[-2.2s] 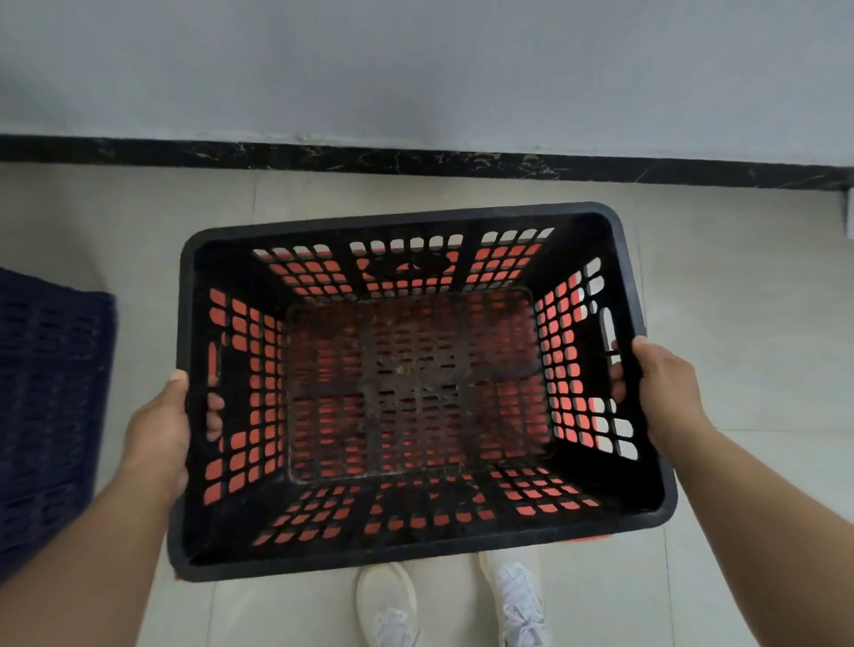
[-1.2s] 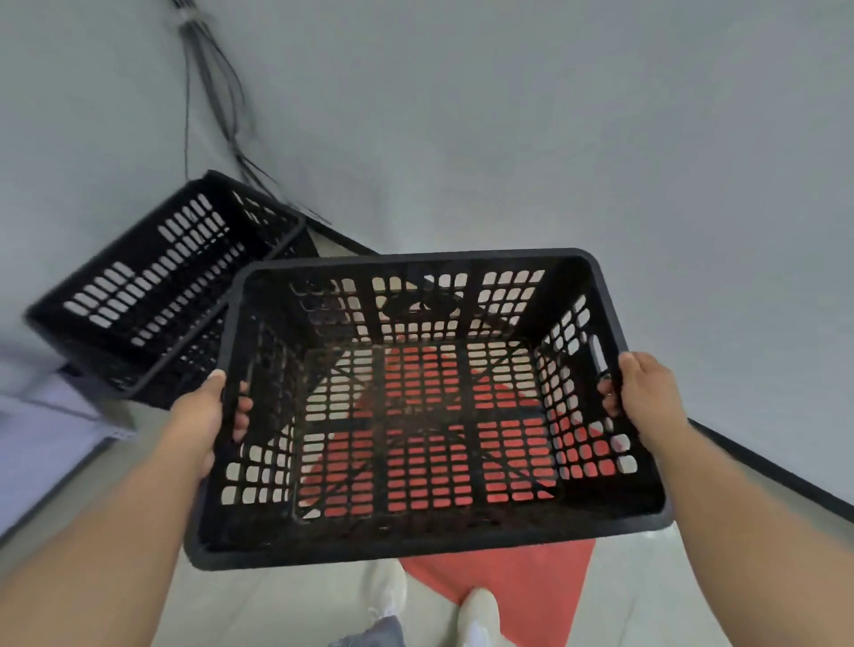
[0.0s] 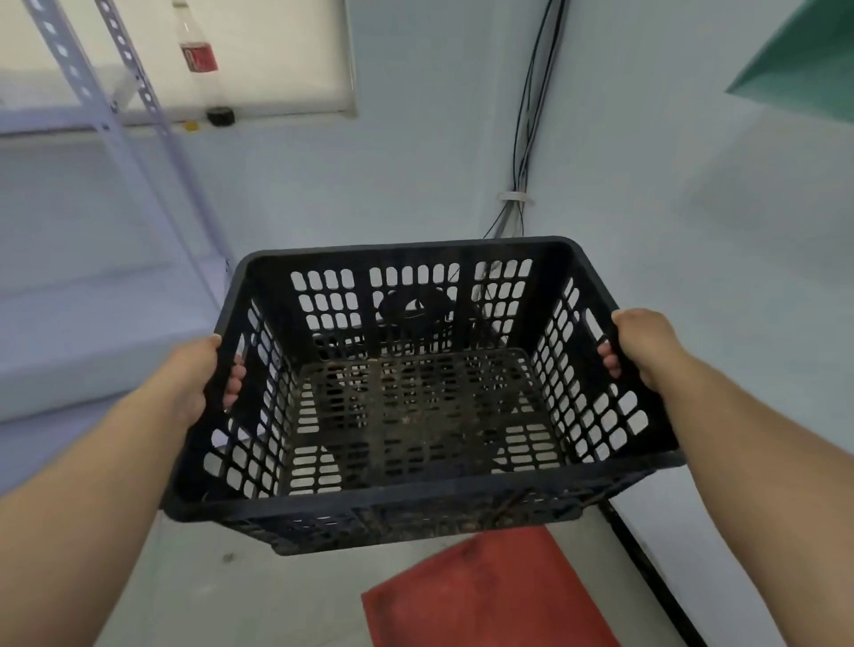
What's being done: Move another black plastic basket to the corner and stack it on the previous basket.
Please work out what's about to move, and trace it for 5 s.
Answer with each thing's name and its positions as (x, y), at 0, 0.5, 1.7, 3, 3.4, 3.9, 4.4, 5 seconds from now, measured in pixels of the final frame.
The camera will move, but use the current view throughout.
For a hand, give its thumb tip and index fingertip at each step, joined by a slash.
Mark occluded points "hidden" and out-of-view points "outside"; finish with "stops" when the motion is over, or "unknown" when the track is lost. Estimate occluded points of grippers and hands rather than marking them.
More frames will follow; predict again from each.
black plastic basket: (420, 398) (409, 329) (405, 324) (409, 333) stops
left hand: (220, 338)/(243, 361) (260, 276)/(280, 288) (286, 273)/(304, 281) (282, 288)/(298, 299) (282, 283)/(298, 298) (280, 283)/(299, 299) (275, 284)/(285, 310) (347, 261)/(332, 261)
right hand: (613, 316)/(600, 326) (553, 235)/(545, 245) (510, 232)/(506, 245) (515, 237)/(510, 247) (515, 239)/(510, 248) (516, 238)/(511, 250) (517, 234)/(517, 249) (496, 226)/(496, 227)

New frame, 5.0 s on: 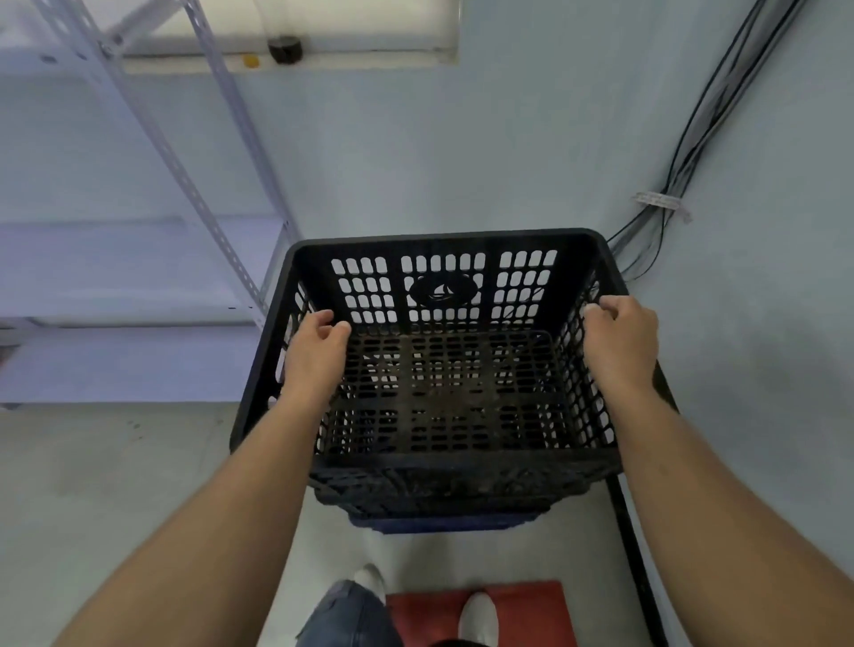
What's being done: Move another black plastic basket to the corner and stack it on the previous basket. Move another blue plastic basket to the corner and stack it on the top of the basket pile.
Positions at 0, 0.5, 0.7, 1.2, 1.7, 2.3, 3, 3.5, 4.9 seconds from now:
left hand: (345, 320)/(334, 307) (355, 349)/(360, 326) (358, 369)/(373, 343) outside/(564, 608) unknown
right hand: (595, 301)/(598, 296) (560, 400)/(544, 406) (546, 457)/(562, 440) outside unknown

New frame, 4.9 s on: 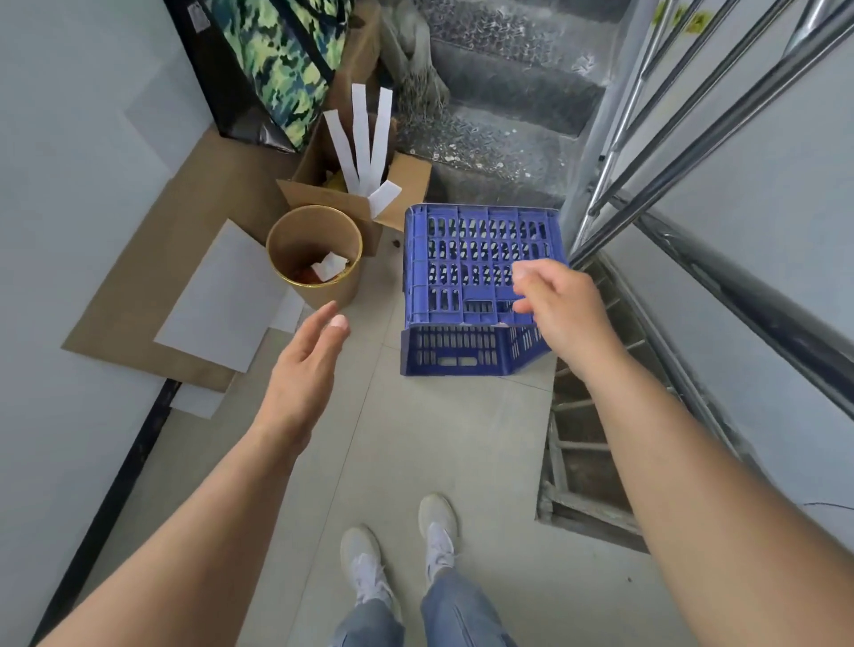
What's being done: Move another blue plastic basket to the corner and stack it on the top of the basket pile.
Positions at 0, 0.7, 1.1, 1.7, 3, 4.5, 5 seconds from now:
blue plastic basket: (480, 287) (480, 287) (487, 275) (481, 277) (329, 473) outside outside
left hand: (341, 309)/(336, 292) (388, 320)/(379, 309) (378, 331)/(378, 323) (341, 364)/(348, 357) outside outside outside
right hand: (518, 268)/(507, 262) (489, 302)/(483, 291) (470, 324)/(469, 305) (445, 331)/(452, 315) (205, 643)/(231, 607) outside outside

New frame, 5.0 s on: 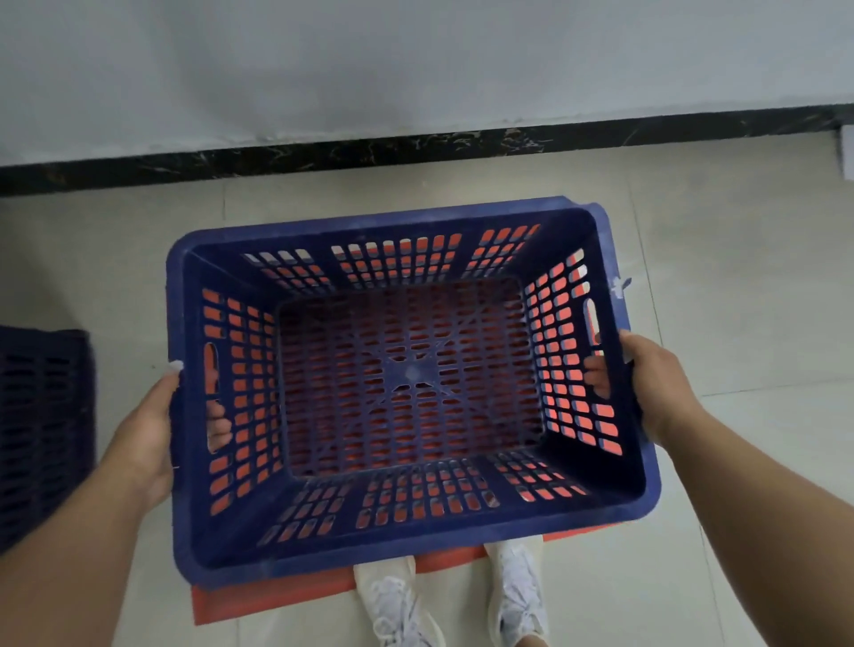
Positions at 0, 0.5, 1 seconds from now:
left hand: (179, 356)/(223, 378) (173, 358)/(218, 381) (155, 361)/(203, 386)

